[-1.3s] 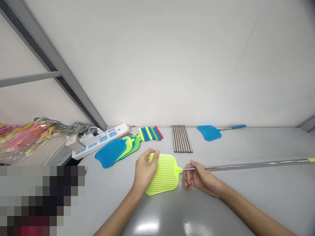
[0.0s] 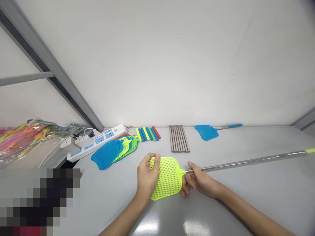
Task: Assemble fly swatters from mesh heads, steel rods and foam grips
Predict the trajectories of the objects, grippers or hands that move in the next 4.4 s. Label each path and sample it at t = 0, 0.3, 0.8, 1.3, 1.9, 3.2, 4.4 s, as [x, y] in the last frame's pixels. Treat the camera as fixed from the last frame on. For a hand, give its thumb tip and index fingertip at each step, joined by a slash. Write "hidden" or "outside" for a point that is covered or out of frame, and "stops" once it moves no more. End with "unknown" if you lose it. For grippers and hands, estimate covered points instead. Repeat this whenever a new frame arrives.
neon yellow-green fly swatter with steel rod: [181, 172] [179, 172] [179, 168] [181, 166] [181, 167] [179, 167] [178, 164]
left hand: [159, 156]/[160, 162] [159, 153]/[158, 155] [159, 151]/[169, 159] [160, 152]/[169, 156] [161, 153]/[169, 159] [136, 143]/[142, 141] [176, 173]/[181, 168]
right hand: [188, 161]/[197, 188] [186, 162]/[195, 187] [188, 159]/[197, 180] [190, 156]/[195, 177] [189, 157]/[193, 177] [188, 158]/[191, 178] [188, 158]/[191, 175]

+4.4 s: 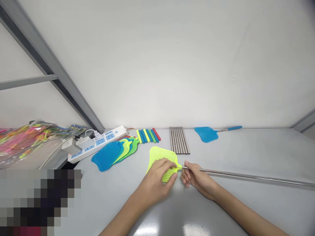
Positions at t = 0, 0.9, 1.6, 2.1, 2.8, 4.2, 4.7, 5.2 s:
neon yellow-green fly swatter with steel rod: [178, 167] [179, 163] [181, 168] [171, 157] [177, 164] [177, 166] [177, 165] [178, 163]
left hand: [176, 175]/[180, 170] [168, 164]/[163, 148] [169, 167]/[155, 153] [161, 157]/[146, 148] [167, 167]/[151, 155] stops
right hand: [188, 160]/[191, 178] [188, 159]/[191, 176] [187, 160]/[193, 181] [211, 143]/[219, 156] [217, 147]/[220, 156] [208, 152]/[210, 165] [203, 153]/[204, 170] [202, 150]/[200, 165]

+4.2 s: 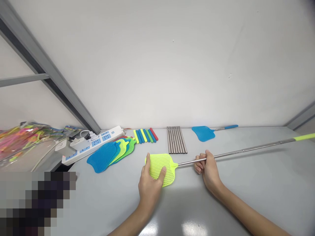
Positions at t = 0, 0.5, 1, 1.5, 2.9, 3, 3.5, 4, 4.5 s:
neon yellow-green fly swatter with steel rod: [174, 165] [175, 164] [175, 163] [166, 157] [164, 156] [164, 156] [164, 156] [165, 159] [168, 163]
left hand: [163, 166]/[148, 155] [164, 166]/[149, 154] [163, 165]/[149, 153] [151, 154]/[140, 144] [150, 152]/[141, 144] [150, 152]/[141, 143] [150, 152]/[141, 143] [152, 154]/[143, 146] [153, 160]/[144, 150]
right hand: [205, 151]/[207, 164] [200, 152]/[201, 169] [199, 149]/[197, 164] [219, 141]/[221, 153] [218, 143]/[222, 149] [219, 143]/[222, 149] [221, 143]/[222, 150] [215, 146]/[222, 155] [218, 149]/[225, 159]

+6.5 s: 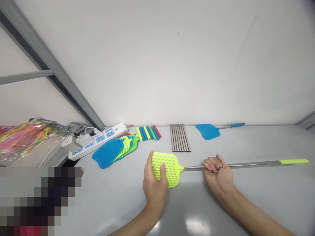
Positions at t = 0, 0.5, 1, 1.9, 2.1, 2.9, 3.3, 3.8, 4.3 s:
neon yellow-green fly swatter with steel rod: [180, 168] [180, 170] [180, 171] [182, 167] [179, 162] [169, 156] [171, 155] [175, 155] [174, 156]
left hand: [162, 164]/[152, 152] [163, 164]/[152, 153] [163, 166]/[153, 154] [164, 163]/[155, 151] [161, 159]/[151, 148] [157, 154]/[146, 143] [157, 153]/[145, 143] [152, 146]/[159, 145] [142, 144]/[142, 141]
right hand: [216, 155]/[221, 168] [213, 156]/[218, 169] [211, 159]/[216, 172] [209, 155]/[214, 167] [214, 150]/[218, 158] [227, 145]/[232, 150] [228, 144]/[233, 149] stops

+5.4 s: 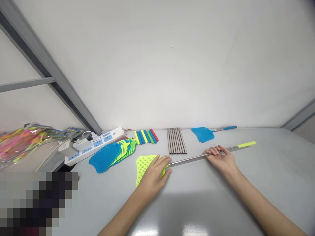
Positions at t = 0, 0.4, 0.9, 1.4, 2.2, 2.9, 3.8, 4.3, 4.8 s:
neon yellow-green fly swatter with steel rod: [165, 166] [165, 169] [164, 177] [163, 180] [165, 177] [165, 180] [165, 181] [172, 183] [180, 174]
left hand: [171, 170]/[174, 160] [172, 172]/[178, 167] [174, 175]/[172, 183] [173, 177]/[164, 186] [172, 175]/[166, 186] [173, 177]/[167, 188] [176, 177]/[163, 184] [173, 173]/[163, 182] [159, 155]/[165, 168]
right hand: [216, 147]/[222, 152] [215, 148]/[220, 153] [214, 146]/[219, 152] [213, 145]/[219, 152] [213, 148]/[219, 158] [212, 149]/[217, 161] [215, 143]/[219, 151] [219, 143]/[224, 151] [228, 141]/[232, 150]

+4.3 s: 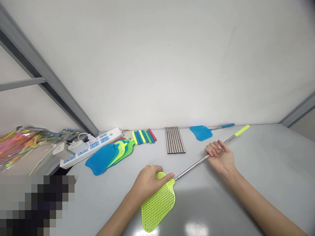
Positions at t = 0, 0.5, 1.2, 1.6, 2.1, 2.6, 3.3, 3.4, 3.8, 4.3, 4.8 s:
neon yellow-green fly swatter with steel rod: [171, 183] [179, 174] [178, 157] [177, 152] [171, 157] [169, 156] [156, 162] [157, 164] [157, 167] [158, 167] [160, 168]
left hand: [171, 174]/[161, 182] [157, 156]/[163, 168] [151, 151]/[160, 149] [135, 149]/[147, 143] [154, 154]/[164, 150] [179, 178]/[180, 163] [155, 162]/[161, 157] [156, 164]/[162, 158] [157, 166]/[164, 160] [157, 166]/[165, 160] [158, 167]/[167, 162]
right hand: [217, 141]/[222, 150] [226, 139]/[230, 148] [230, 141]/[232, 149] [229, 142]/[231, 150] [221, 144]/[225, 151] [220, 144]/[225, 151] [211, 146]/[216, 158] [210, 146]/[216, 159] [209, 147]/[214, 160] [208, 150]/[212, 162] [205, 152]/[209, 166]

